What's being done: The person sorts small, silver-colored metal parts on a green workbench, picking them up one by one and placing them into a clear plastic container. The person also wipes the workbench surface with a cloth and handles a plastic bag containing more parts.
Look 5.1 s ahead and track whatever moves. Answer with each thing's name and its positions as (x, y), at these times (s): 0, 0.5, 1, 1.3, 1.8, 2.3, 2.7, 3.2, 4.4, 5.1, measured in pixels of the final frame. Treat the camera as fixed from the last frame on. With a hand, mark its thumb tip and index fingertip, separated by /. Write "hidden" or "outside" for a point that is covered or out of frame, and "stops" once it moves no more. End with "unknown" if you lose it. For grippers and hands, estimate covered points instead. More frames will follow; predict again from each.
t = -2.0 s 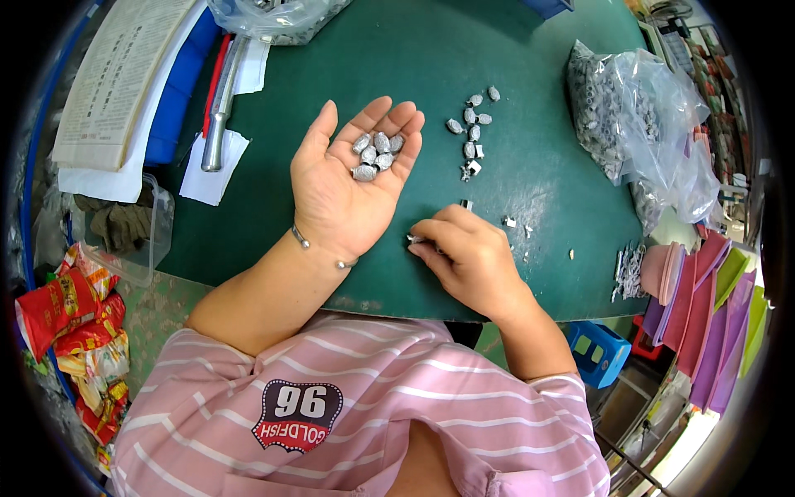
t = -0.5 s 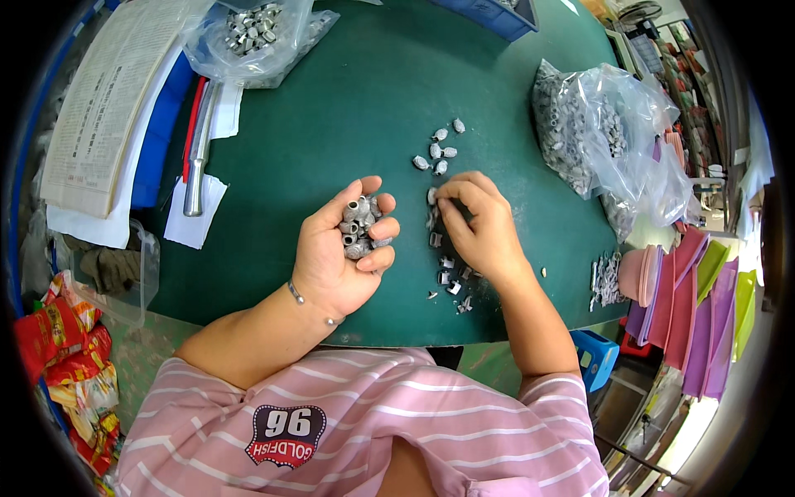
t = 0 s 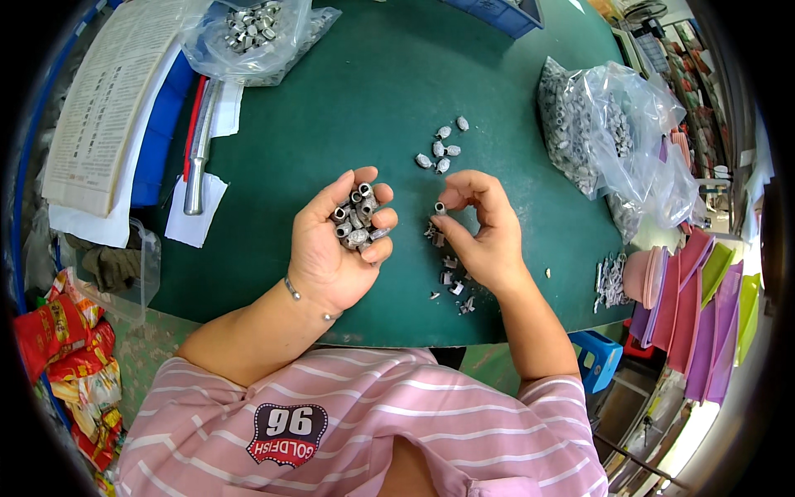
oval silver bead: (440, 207) (461, 216) (463, 198) (462, 199) (461, 201) (443, 186) hidden hidden hidden hidden
oval silver bead: (443, 165) (443, 165) (443, 165) (443, 165) (443, 165) (443, 165) (443, 165) (445, 165) (472, 193) hidden
right hand: (437, 218)/(444, 191) (473, 213)/(468, 201) (476, 202)/(468, 188) (470, 209)/(466, 184) (458, 216)/(469, 180) (450, 193)/(448, 170) (514, 56)/(505, 42) (457, 173)/(454, 159) (488, 192)/(472, 174) (455, 160)/(459, 147)

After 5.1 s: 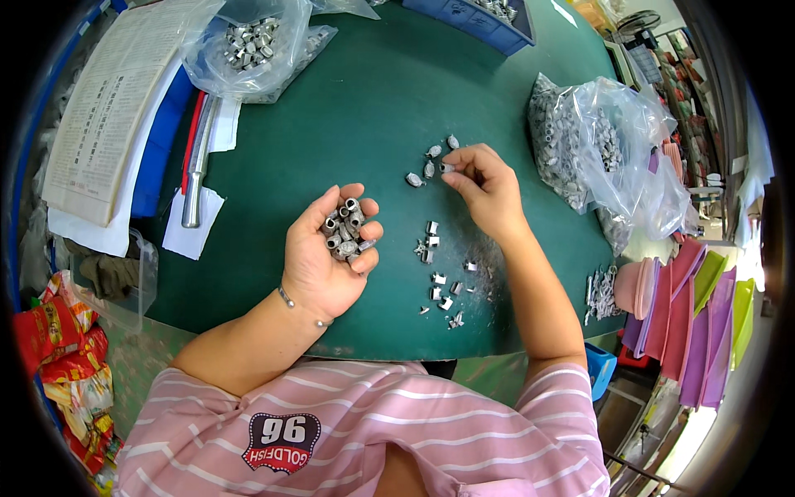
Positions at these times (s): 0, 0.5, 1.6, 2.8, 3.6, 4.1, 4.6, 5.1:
oval silver bead: (447, 168) (462, 186) hidden hidden hidden hidden hidden hidden
oval silver bead: (429, 169) (429, 169) (443, 186) (440, 197) (444, 204) (502, 23) hidden hidden
right hand: (445, 178)/(449, 165) (477, 185)/(468, 176) (450, 190)/(452, 171) (433, 206)/(444, 194) (425, 212)/(443, 205) (512, 43)/(501, 49) (441, 163)/(433, 152) (448, 168)/(442, 155)

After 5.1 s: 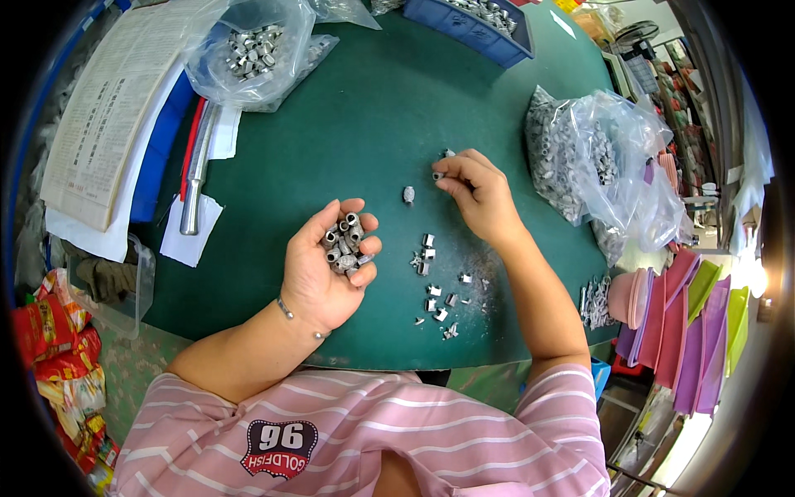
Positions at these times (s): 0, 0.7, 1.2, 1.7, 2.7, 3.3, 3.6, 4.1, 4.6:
oval silver bead: (439, 176) (464, 198) hidden hidden hidden hidden hidden hidden hidden
oval silver bead: (448, 154) (448, 154) (448, 155) (466, 179) hidden hidden hidden hidden hidden
oval silver bead: (409, 195) (409, 195) (409, 195) (409, 195) (411, 204) (440, 213) (434, 213) (423, 209) hidden
right hand: (446, 181)/(441, 169) (475, 191)/(464, 184) (452, 158)/(457, 152) (466, 186)/(463, 167) (409, 210)/(418, 196) (454, 202)/(442, 208) (452, 205)/(444, 206) (434, 209)/(430, 200) (500, 79)/(484, 78)

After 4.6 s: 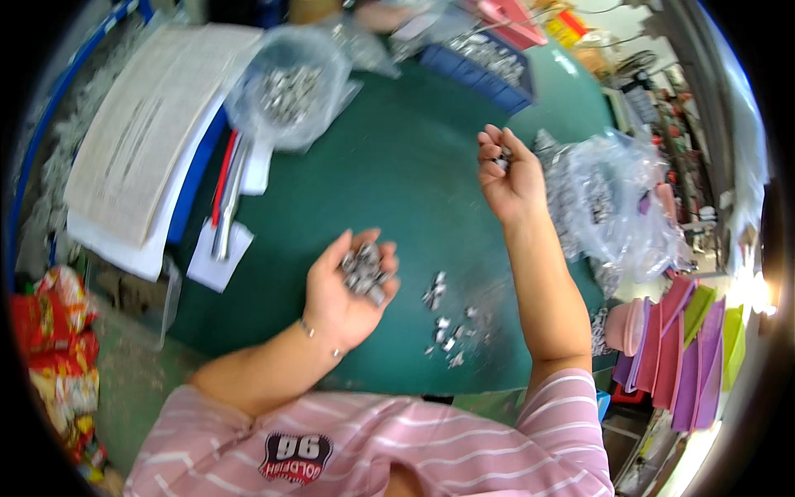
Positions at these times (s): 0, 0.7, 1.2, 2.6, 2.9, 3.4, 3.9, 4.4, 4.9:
handful of oval silver beads: (363, 271) (383, 275) (404, 280) (408, 283) (414, 272) (445, 290) (433, 296) (434, 295) (516, 275)
left hand: (348, 233)/(369, 231) (360, 240)/(395, 227) (380, 240)/(422, 224) (396, 249)/(415, 232) (400, 235)/(424, 224) (453, 258)/(472, 239) (436, 261)/(467, 246) (397, 241)/(417, 205) (350, 222)/(365, 205)
right hand: (507, 128)/(493, 126) (456, 287)/(436, 256) (475, 289)/(456, 252) (468, 280)/(440, 245) (461, 277)/(437, 244) (460, 274)/(441, 247) (459, 274)/(440, 249) (465, 275)/(441, 248) (543, 256)/(530, 240)

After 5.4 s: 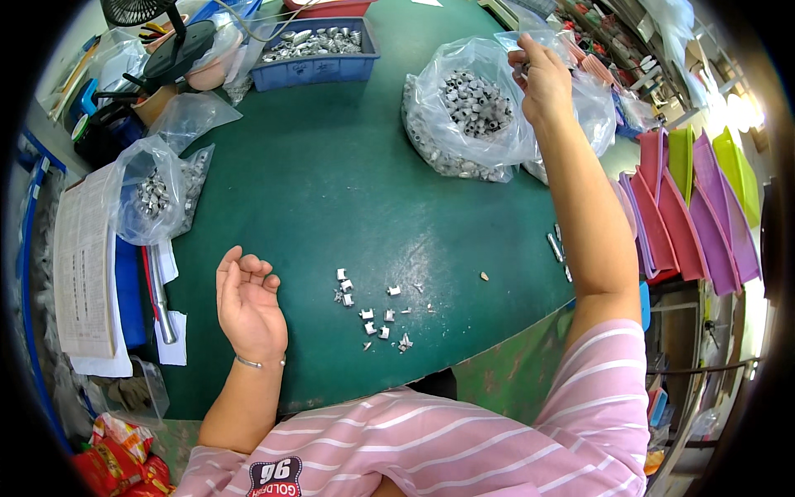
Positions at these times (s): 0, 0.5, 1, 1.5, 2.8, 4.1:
rectangular silver clasp: (394, 291) (394, 291) (392, 294) (385, 322) (345, 338) hidden
rectangular silver clasp: (390, 316) (390, 316) (390, 316) hidden (397, 317) (330, 328)
left hand: (230, 266)/(239, 247) (242, 262)/(247, 245) (287, 273)/(287, 258) (378, 330)/(374, 312) (349, 321)/(350, 306) (351, 319)/(352, 314)
right hand: (526, 39)/(516, 44) (517, 68)/(507, 63) (406, 293)/(401, 286) (389, 328)/(398, 297) (399, 324)/(401, 310) (382, 316)/(383, 308)

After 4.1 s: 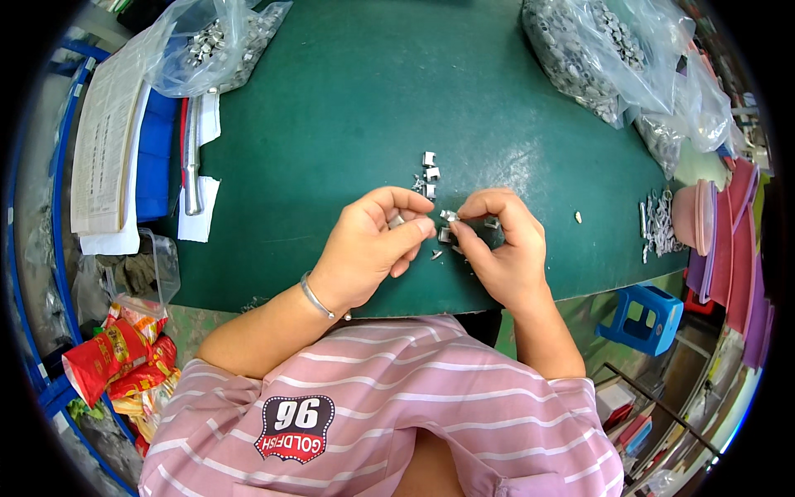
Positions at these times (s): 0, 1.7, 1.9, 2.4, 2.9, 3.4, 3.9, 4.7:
rectangular silver clasp: (445, 235) (443, 242) (408, 216) hidden hidden hidden hidden hidden
rectangular silver clasp: (457, 248) hidden (463, 242) (449, 243) (427, 218) hidden hidden hidden
rectangular silver clasp: (430, 191) (430, 191) (430, 191) (430, 191) (429, 205) (428, 220) (404, 184) (406, 188)
rectangular silver clasp: (431, 174) (431, 174) (431, 174) (431, 174) (431, 174) (431, 174) (436, 180) (435, 199)
left hand: (427, 218)/(429, 212) (432, 248)/(438, 215) (406, 214)/(412, 197) (444, 248)/(442, 232) (426, 231)/(427, 204) (430, 231)/(426, 205) (387, 183)/(407, 186) (385, 184)/(409, 187)
right hand: (464, 225)/(471, 215) (464, 237)/(467, 229) (471, 245)/(475, 230) (458, 245)/(459, 222) (446, 202)/(443, 189) (449, 217)/(441, 212) (447, 187)/(442, 172) (444, 217)/(439, 191)

